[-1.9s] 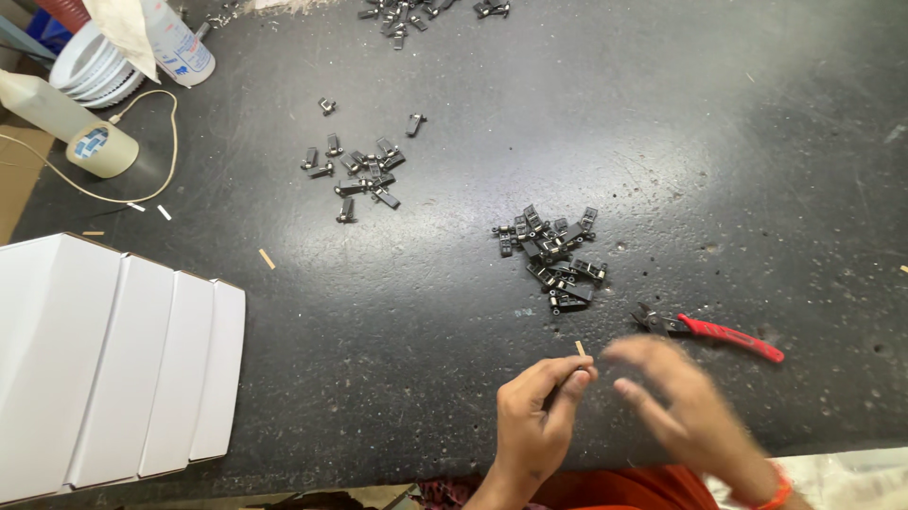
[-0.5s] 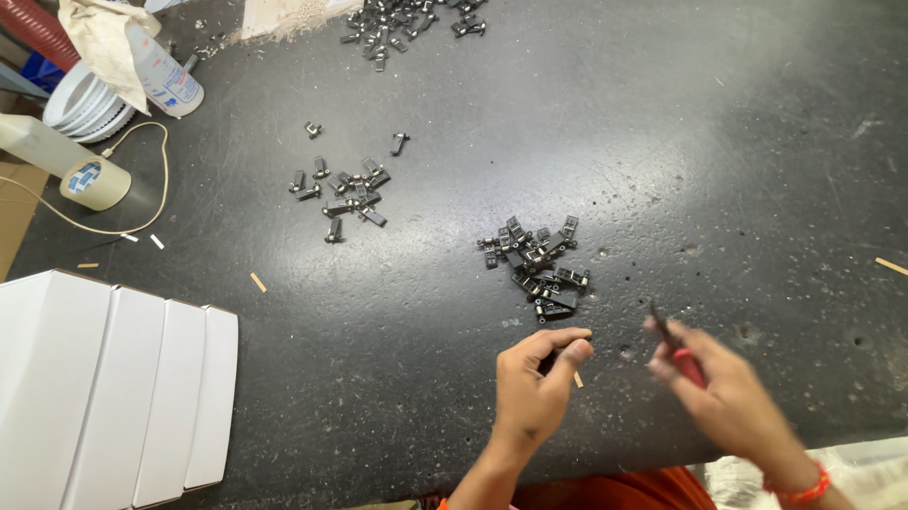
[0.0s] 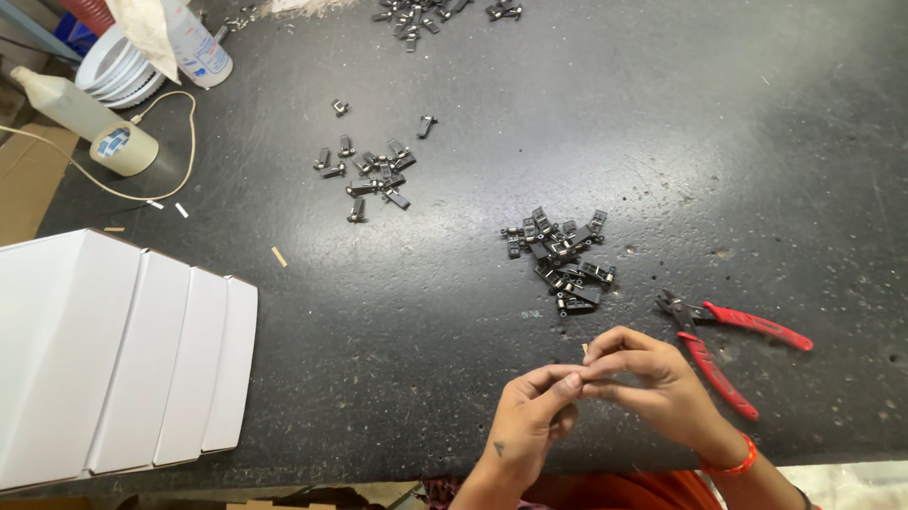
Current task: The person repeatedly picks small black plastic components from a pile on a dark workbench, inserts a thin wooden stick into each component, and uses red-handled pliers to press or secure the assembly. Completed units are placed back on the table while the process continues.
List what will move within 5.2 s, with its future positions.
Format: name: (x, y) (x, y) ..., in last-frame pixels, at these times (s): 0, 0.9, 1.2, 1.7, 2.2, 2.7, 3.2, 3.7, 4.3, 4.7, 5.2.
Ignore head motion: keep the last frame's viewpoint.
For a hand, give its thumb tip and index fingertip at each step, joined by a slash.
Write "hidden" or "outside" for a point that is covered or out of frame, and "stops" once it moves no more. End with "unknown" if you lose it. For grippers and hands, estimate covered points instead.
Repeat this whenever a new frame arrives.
thin wooden stick: (585, 351) hidden hidden (594, 379) hidden hidden hidden hidden (583, 357) (591, 364) (570, 365)
black plastic component: (553, 362) (526, 372) (544, 388) (547, 379) (548, 386) (552, 388) (551, 388) (556, 385) hidden hidden hidden
left hand: (575, 376)/(591, 374) (523, 368)/(510, 350) (543, 384)/(525, 353) (542, 388)/(528, 343) (538, 384)/(536, 360) (535, 380)/(538, 363) (535, 383)/(537, 364) (558, 389)/(548, 371) (469, 217)/(450, 200) (591, 296)/(572, 265) (504, 291)/(503, 280)
right hand: (592, 395)/(586, 378) (583, 376)/(572, 362) (576, 378)/(564, 366) (579, 378)/(573, 368) (582, 379)/(578, 370) (590, 376)/(582, 360) (573, 385)/(569, 368) (583, 371)/(590, 357) (589, 379)/(590, 368) (595, 382)/(597, 376) (594, 394)/(583, 386)

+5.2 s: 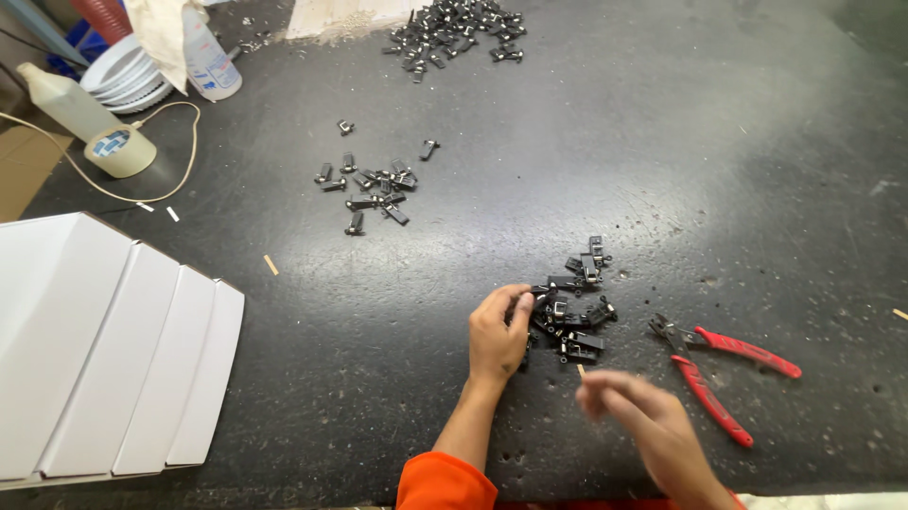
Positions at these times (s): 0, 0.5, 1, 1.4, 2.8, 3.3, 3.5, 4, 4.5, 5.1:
red-handled pliers: (701, 357) (701, 357) (701, 357) (701, 357) (701, 357) (701, 357) (701, 357) (701, 357) (731, 407) (720, 435)
black plastic component: (519, 303) (515, 322) (552, 375) (577, 441) hidden hidden hidden (600, 399) (631, 409) (660, 408)
left hand: (525, 297)/(524, 288) (526, 324)/(519, 300) (555, 371)/(551, 366) (595, 433)/(597, 432) (570, 369)/(579, 365) unknown
right hand: (606, 403)/(596, 396) (635, 469)/(616, 454) (654, 454)/(636, 428) (613, 448)/(611, 438) unknown

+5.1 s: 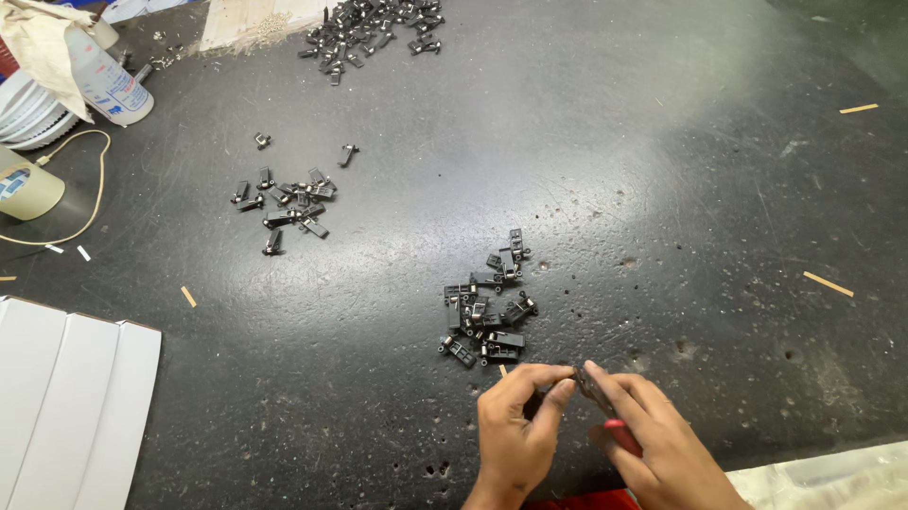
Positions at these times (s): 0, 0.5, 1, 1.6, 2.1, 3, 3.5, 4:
red-handled pliers: (611, 418) (639, 398) (619, 400) (625, 364) stops
black plastic component: (536, 402) (524, 376) (541, 385) (503, 414) (474, 436) (501, 418) (508, 418) (502, 413)
left hand: (565, 383)/(565, 371) (560, 361)/(562, 350) (573, 367)/(573, 357) (524, 390)/(535, 388) (456, 397)/(471, 374) (490, 413)/(489, 391) (508, 426)/(499, 403) (505, 420)/(500, 401)
right hand: (602, 439)/(585, 363) (615, 413)/(606, 353) (606, 414)/(596, 359) (578, 399)/(572, 360) (520, 447)/(519, 431) (527, 408)/(523, 394) (544, 412)/(545, 400) (555, 378)/(550, 365)

